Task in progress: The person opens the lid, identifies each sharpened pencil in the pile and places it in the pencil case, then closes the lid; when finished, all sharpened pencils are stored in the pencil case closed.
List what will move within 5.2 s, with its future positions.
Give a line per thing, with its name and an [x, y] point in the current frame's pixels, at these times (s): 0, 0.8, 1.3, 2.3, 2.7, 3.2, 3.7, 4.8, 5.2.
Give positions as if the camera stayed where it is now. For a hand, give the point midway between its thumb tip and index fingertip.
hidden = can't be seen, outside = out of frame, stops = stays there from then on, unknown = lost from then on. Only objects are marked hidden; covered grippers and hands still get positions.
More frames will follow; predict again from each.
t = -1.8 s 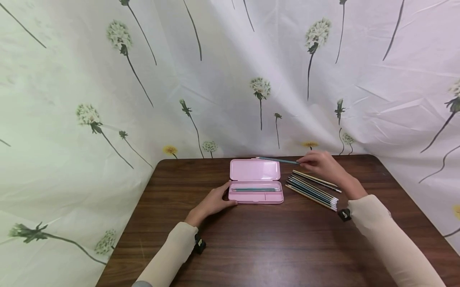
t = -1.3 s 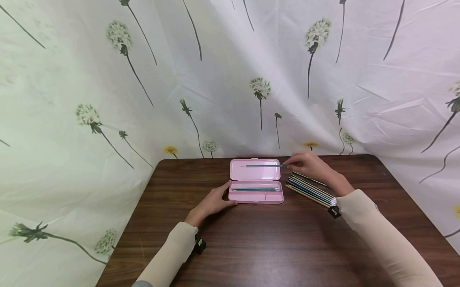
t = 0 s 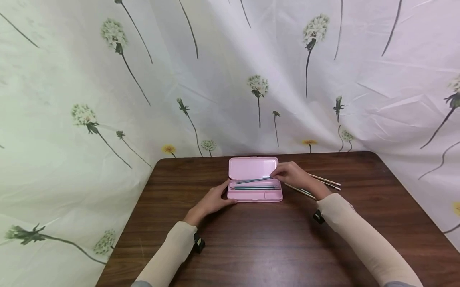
pale yellow sharpened pencil: hidden hidden hidden hidden hidden hidden [311, 183] [306, 175] [291, 167]
right hand: [263, 178] [259, 185] [258, 185] [280, 173] [301, 179] [313, 191] [314, 191] [315, 183] [300, 173]

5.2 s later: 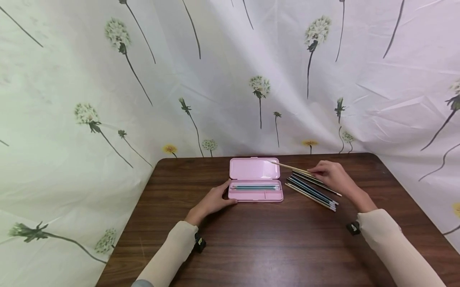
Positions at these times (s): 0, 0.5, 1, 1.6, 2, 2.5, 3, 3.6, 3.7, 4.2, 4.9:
pale yellow sharpened pencil: [292, 167] [271, 166] [260, 173] [254, 182] stops
right hand: [301, 173] [281, 169] [271, 174] [263, 180] [262, 183] [263, 184] [274, 176] [295, 175] [299, 177] [311, 191] [314, 197]

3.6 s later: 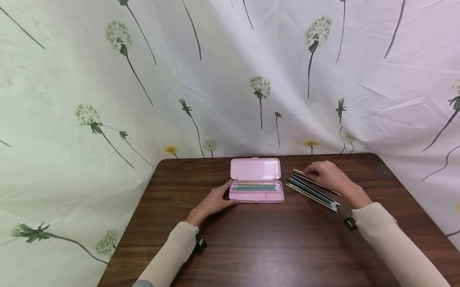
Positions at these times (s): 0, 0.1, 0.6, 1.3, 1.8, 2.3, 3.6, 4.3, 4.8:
teal sharpened pencil: [313, 190] [313, 190] [313, 190] [313, 190] [310, 189] [310, 185] [281, 164] [264, 171] [255, 180]
right hand: [296, 176] [300, 177] [312, 192] [315, 198] [316, 198] [317, 194] [291, 169] [275, 172] [265, 179]

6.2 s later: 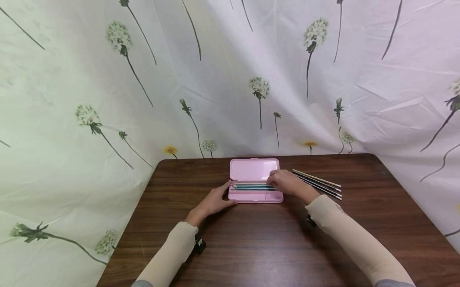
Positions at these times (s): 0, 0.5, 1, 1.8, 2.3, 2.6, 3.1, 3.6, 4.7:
teal sharpened pencil: hidden hidden [311, 197] [311, 197] [311, 197] [310, 197] [310, 196] [308, 196] [295, 176]
right hand: [260, 185] [273, 175] [294, 176] [311, 198] [315, 205] [314, 205] [316, 204] [316, 202] [304, 179]

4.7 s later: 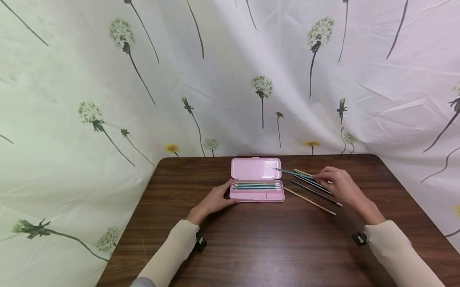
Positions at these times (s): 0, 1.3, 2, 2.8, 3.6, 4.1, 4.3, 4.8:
pink pencil case with hinged lid: [257, 179] [257, 179] [257, 179] [257, 179] [257, 179] [257, 179] [256, 181] [257, 189]
teal sharpened pencil: [297, 175] [260, 177] [256, 186] [256, 186] [257, 187] [257, 187] [257, 187] hidden
right hand: [306, 179] [270, 177] [262, 185] [262, 183] [255, 157] [250, 157] [249, 162] [245, 181]

